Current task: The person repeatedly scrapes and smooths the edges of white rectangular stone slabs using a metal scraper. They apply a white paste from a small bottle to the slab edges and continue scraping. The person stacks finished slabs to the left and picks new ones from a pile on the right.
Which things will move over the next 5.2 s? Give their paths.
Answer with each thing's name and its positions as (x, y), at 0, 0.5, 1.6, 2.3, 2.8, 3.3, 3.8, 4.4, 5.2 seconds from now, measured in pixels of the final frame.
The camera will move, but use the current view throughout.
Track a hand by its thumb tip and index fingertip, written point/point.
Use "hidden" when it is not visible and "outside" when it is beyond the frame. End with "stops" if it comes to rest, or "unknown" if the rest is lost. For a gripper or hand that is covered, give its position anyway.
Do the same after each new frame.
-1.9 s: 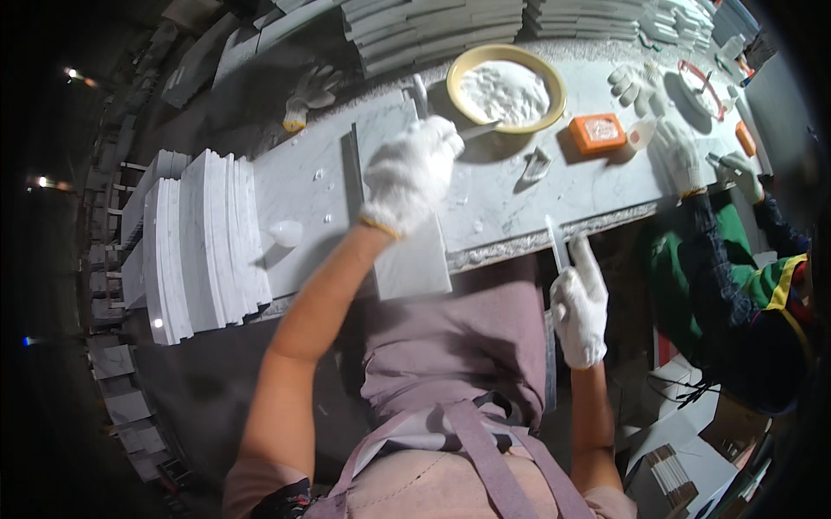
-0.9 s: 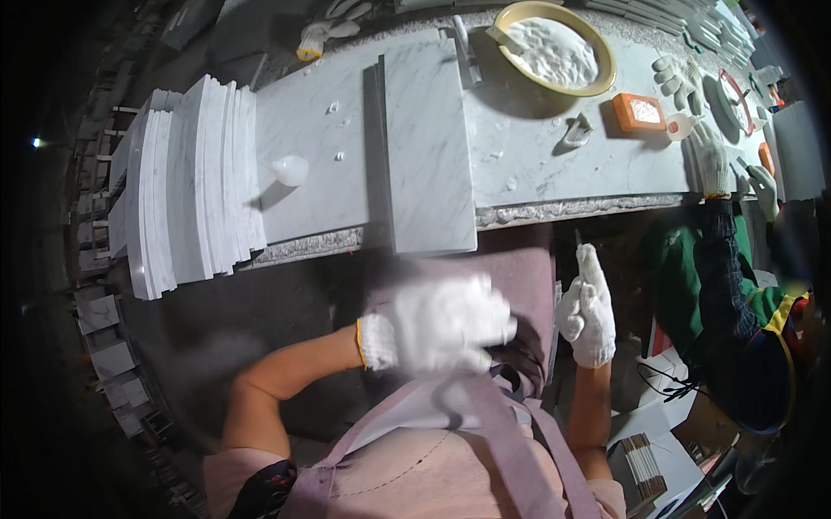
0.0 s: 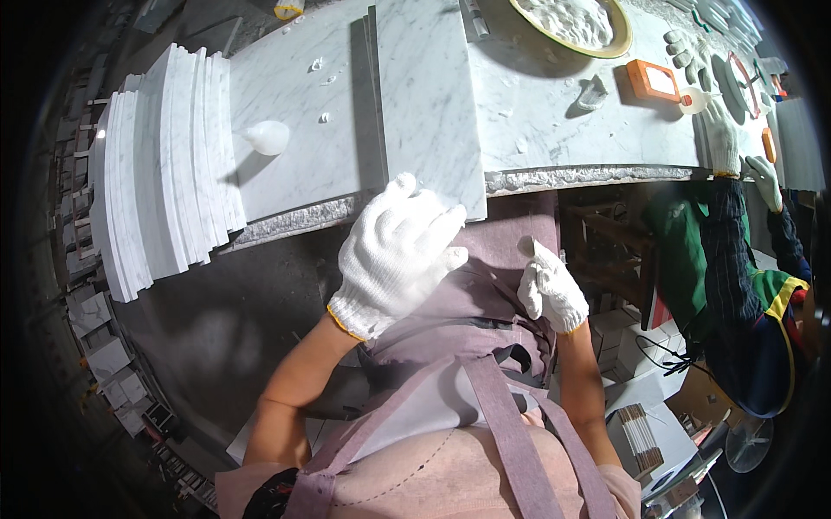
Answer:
flat metal scraper blade: (530, 248) (550, 258) (563, 37) (530, 150) (499, 156) (535, 256) (531, 198) (478, 163) (469, 170)
small translucent squeeze bottle: (267, 138) (267, 138) (267, 138) (267, 138) (267, 138) (267, 138) (265, 137) (314, 130) (317, 131)
left hand: (457, 254)/(460, 213) (464, 218)/(473, 173) (450, 199)/(462, 184) (460, 200)/(463, 184) (452, 233)/(452, 215) (301, 170)/(251, 162) (283, 128)/(255, 135) (342, 128)/(311, 120) (343, 128)/(310, 120)
right hand: (541, 277)/(517, 241) (531, 276)/(523, 272) (589, 47)/(581, 40) (557, 171)/(555, 156) (529, 186)/(528, 158) (548, 264)/(532, 245) (534, 233)/(533, 185) (502, 202)/(482, 160) (489, 208)/(478, 178)

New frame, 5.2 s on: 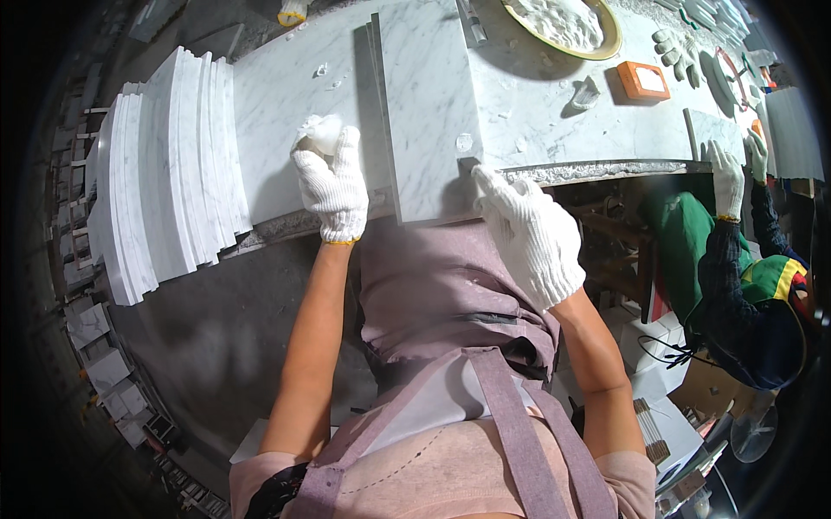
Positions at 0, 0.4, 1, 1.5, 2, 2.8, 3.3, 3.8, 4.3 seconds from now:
flat metal scraper blade: (473, 169) (476, 168) (476, 165) (476, 198) (536, 180) stops
small translucent squeeze bottle: (325, 134) (327, 134) (326, 133) (326, 133) (393, 159) (416, 153) stops
right hand: (493, 204)/(480, 176) (497, 208)/(488, 186) (492, 208)/(488, 174) (497, 237)/(490, 197) (526, 209)/(541, 183) stops

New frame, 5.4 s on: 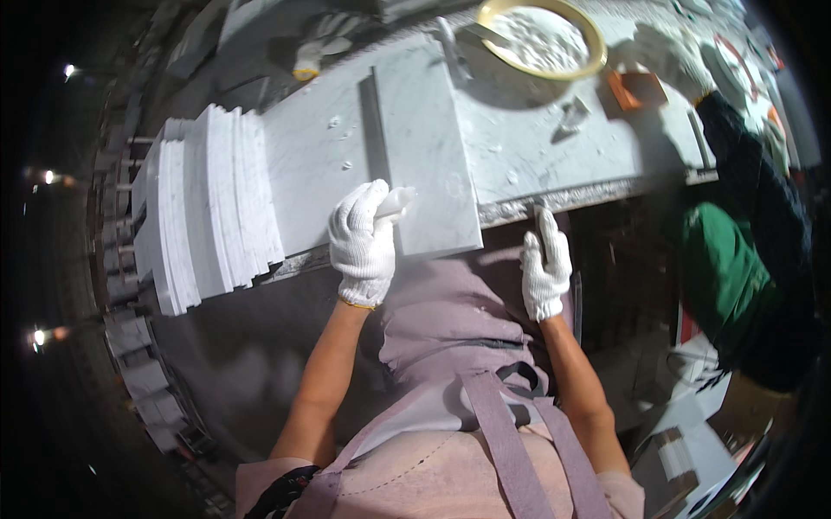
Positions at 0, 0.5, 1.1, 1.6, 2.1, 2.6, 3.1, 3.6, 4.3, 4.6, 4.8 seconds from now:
flat metal scraper blade: (539, 218) (547, 248) (525, 242) (526, 242) (524, 242) (572, 207) (549, 60) (535, 63) (493, 182) stops
small translucent squeeze bottle: (391, 204) (304, 187) stops
left hand: (386, 210)/(375, 183) (314, 187)/(293, 183) (321, 180)/(300, 184) (322, 179)/(298, 182) (322, 184)/(291, 182) (330, 214)/(293, 214) (346, 214)/(323, 202) stops
right hand: (530, 240)/(542, 213) (546, 276)/(560, 236) (532, 266)/(531, 247) (530, 263)/(532, 249) (530, 262)/(532, 249) (577, 223)/(581, 205) (565, 65)/(560, 63) (554, 62)/(547, 58) (510, 186)/(512, 172) (511, 192)/(510, 175) (515, 200)/(511, 171)

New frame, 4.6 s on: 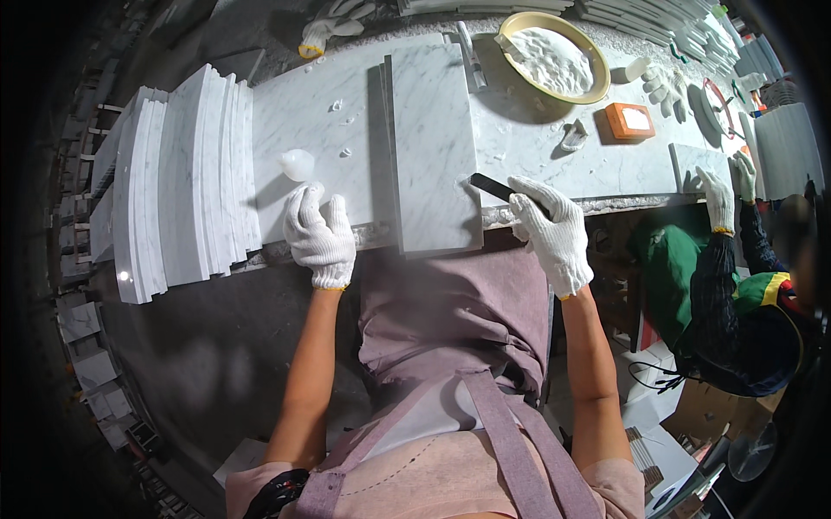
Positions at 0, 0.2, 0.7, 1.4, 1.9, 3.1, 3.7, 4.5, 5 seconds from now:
flat metal scraper blade: (493, 188) (492, 190) (536, 236) (531, 242) (532, 239) (533, 238) (558, 276) (462, 159) (454, 155)
left hand: (335, 199)/(315, 187) (334, 200)/(317, 190) (405, 219)/(373, 178) (482, 235)/(460, 161) (470, 238)/(458, 160) (474, 231)/(481, 169) (467, 116)/(438, 67) (436, 241)/(421, 202) (446, 256)/(429, 214)
right hand: (514, 198)/(511, 181) (517, 206)/(515, 178) (528, 258)/(522, 260) (517, 261)/(513, 262) (521, 265)/(516, 257) (525, 261)/(519, 253) (537, 293)/(533, 287) (494, 179)/(486, 158) (487, 183)/(477, 161)

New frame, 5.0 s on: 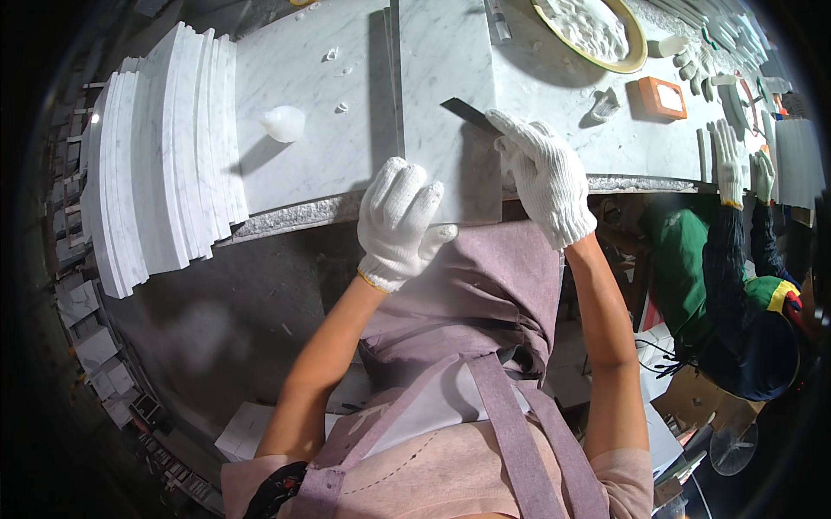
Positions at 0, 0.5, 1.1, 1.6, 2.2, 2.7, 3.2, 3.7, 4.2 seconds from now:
flat metal scraper blade: (470, 114) (457, 156) (460, 145) (577, 219) (586, 219) (574, 221) (467, 137) (464, 134) (456, 162)
left hand: (457, 229)/(439, 182) (461, 229)/(434, 184) (462, 228)/(437, 180) (480, 249)/(482, 195) (502, 326)/(520, 280) (498, 292)/(491, 235) (446, 265)/(453, 236) (445, 261)/(452, 237) (447, 256)/(451, 232)
right hand: (507, 149)/(496, 123) (506, 187)/(484, 158) (514, 151)/(487, 126) (582, 244)/(583, 218) (590, 244)/(589, 228) (578, 248)/(582, 226) (510, 154)/(495, 127) (511, 151)/(488, 128) (500, 162)/(479, 141)

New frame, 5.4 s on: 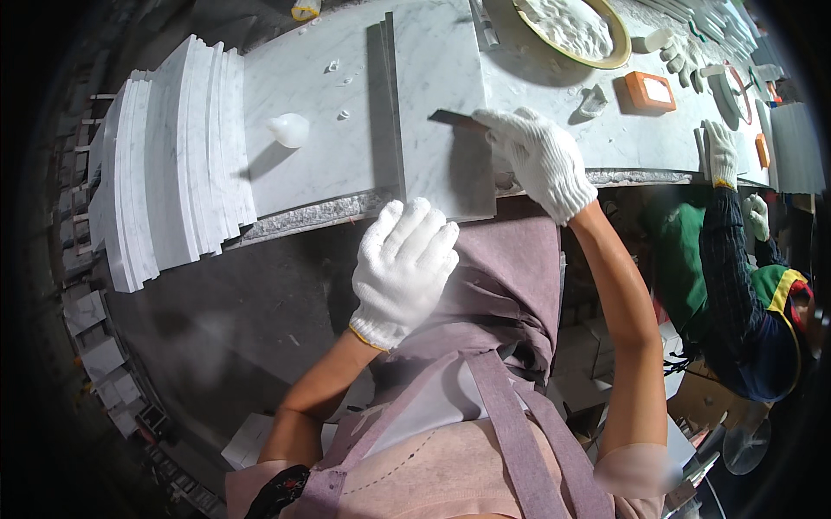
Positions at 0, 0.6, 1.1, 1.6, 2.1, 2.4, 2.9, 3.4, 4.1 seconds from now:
flat metal scraper blade: (458, 121) (531, 214) (544, 240) (545, 227) (550, 237) (543, 238) (545, 238) (549, 236) (577, 225)
folded scrap of sandpaper: (592, 101) (592, 101) (592, 101) (597, 107) (486, 115) (489, 127) (480, 154) (543, 100) (543, 100)
left hand: (446, 253)/(448, 230) (423, 238)/(422, 210) (478, 209)/(485, 165) (594, 124)/(593, 105) (473, 129)/(479, 127) (457, 138)/(471, 136) (467, 156)/(473, 154) (475, 76)/(467, 25) (407, 234)/(402, 209)
right hand: (499, 145)/(479, 118) (560, 239)/(550, 211) (551, 264)/(544, 235) (552, 250)/(541, 229) (564, 239)/(530, 244) (553, 246)/(541, 227) (554, 252)/(539, 227) (566, 244)/(534, 245) (563, 252)/(553, 247)

